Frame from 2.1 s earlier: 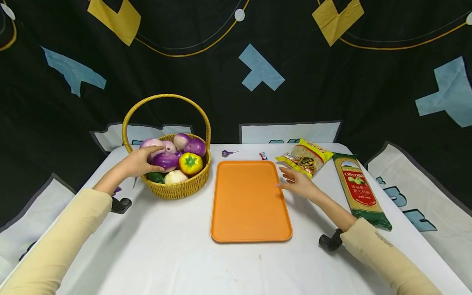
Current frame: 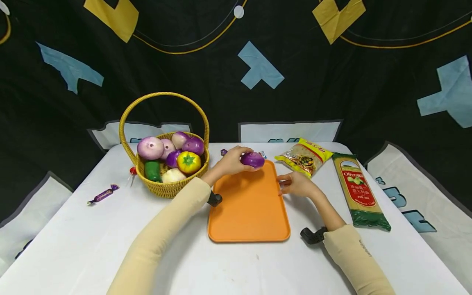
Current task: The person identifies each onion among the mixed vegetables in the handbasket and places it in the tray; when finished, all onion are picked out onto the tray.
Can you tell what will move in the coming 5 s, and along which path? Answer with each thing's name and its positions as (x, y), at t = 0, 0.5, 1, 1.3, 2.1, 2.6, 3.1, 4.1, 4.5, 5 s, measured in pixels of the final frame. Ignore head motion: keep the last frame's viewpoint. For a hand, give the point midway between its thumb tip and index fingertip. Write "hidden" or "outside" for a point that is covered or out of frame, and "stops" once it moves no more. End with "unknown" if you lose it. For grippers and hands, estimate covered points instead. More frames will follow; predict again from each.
pale pink onion: (150, 148) (150, 148) (150, 148) (150, 148) (152, 147) (154, 147) (165, 135) (234, 162) (232, 164) (230, 165)
left hand: (248, 160) (257, 160) (252, 158) (239, 154) (162, 141) (155, 145) (164, 132) (233, 158) (231, 159) (227, 162)

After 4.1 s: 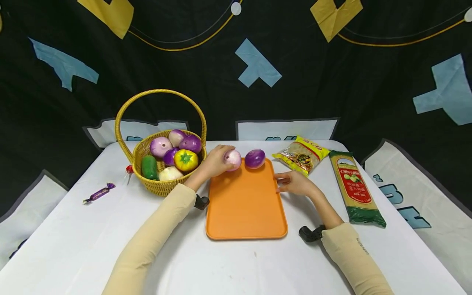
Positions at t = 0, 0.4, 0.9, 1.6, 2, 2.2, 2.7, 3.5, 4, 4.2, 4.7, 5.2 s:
whitish onion: (170, 174) (170, 174) (170, 174) (170, 174) (170, 174) (173, 173) (172, 173) (167, 167) (181, 158) (205, 167) (224, 179) (225, 180)
left hand: (230, 156) (228, 158) (224, 160) (175, 154) (168, 166) (169, 169) (168, 173) (164, 166) (177, 158) (200, 167) (221, 177) (220, 178)

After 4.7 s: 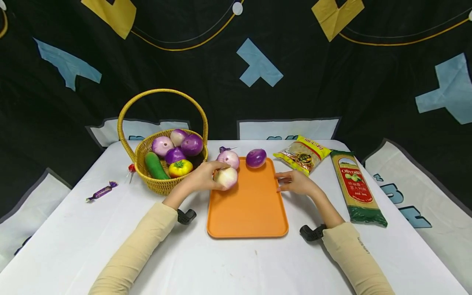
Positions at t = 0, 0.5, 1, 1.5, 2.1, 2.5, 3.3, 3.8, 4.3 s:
deep purple onion: (192, 145) (192, 145) (192, 145) (192, 145) (192, 144) (192, 143) (240, 159) (252, 172) (252, 175)
left hand: (223, 176) (221, 177) (201, 153) (189, 138) (191, 142) (191, 140) (238, 158) (252, 171) (244, 173)

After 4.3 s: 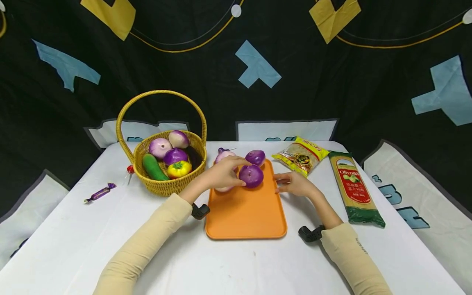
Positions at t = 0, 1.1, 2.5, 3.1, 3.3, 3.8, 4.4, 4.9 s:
purple and white onion: (178, 139) (179, 140) (199, 156) (220, 201) stops
left hand: (242, 174) (181, 131) (196, 158) (216, 200) (215, 200) (190, 168) (172, 150) (171, 154)

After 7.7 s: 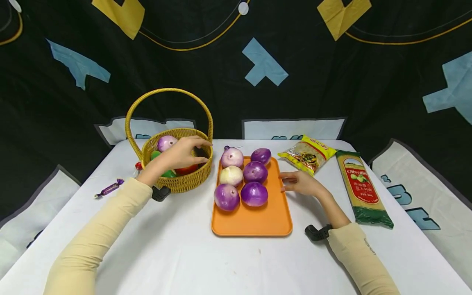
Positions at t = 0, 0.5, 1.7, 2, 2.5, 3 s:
pale lilac onion: (167, 145) (167, 145) (171, 147) (174, 142) (183, 136) (230, 173)
left hand: (205, 154) (176, 132) (169, 143) (172, 138) (179, 134) (225, 172)

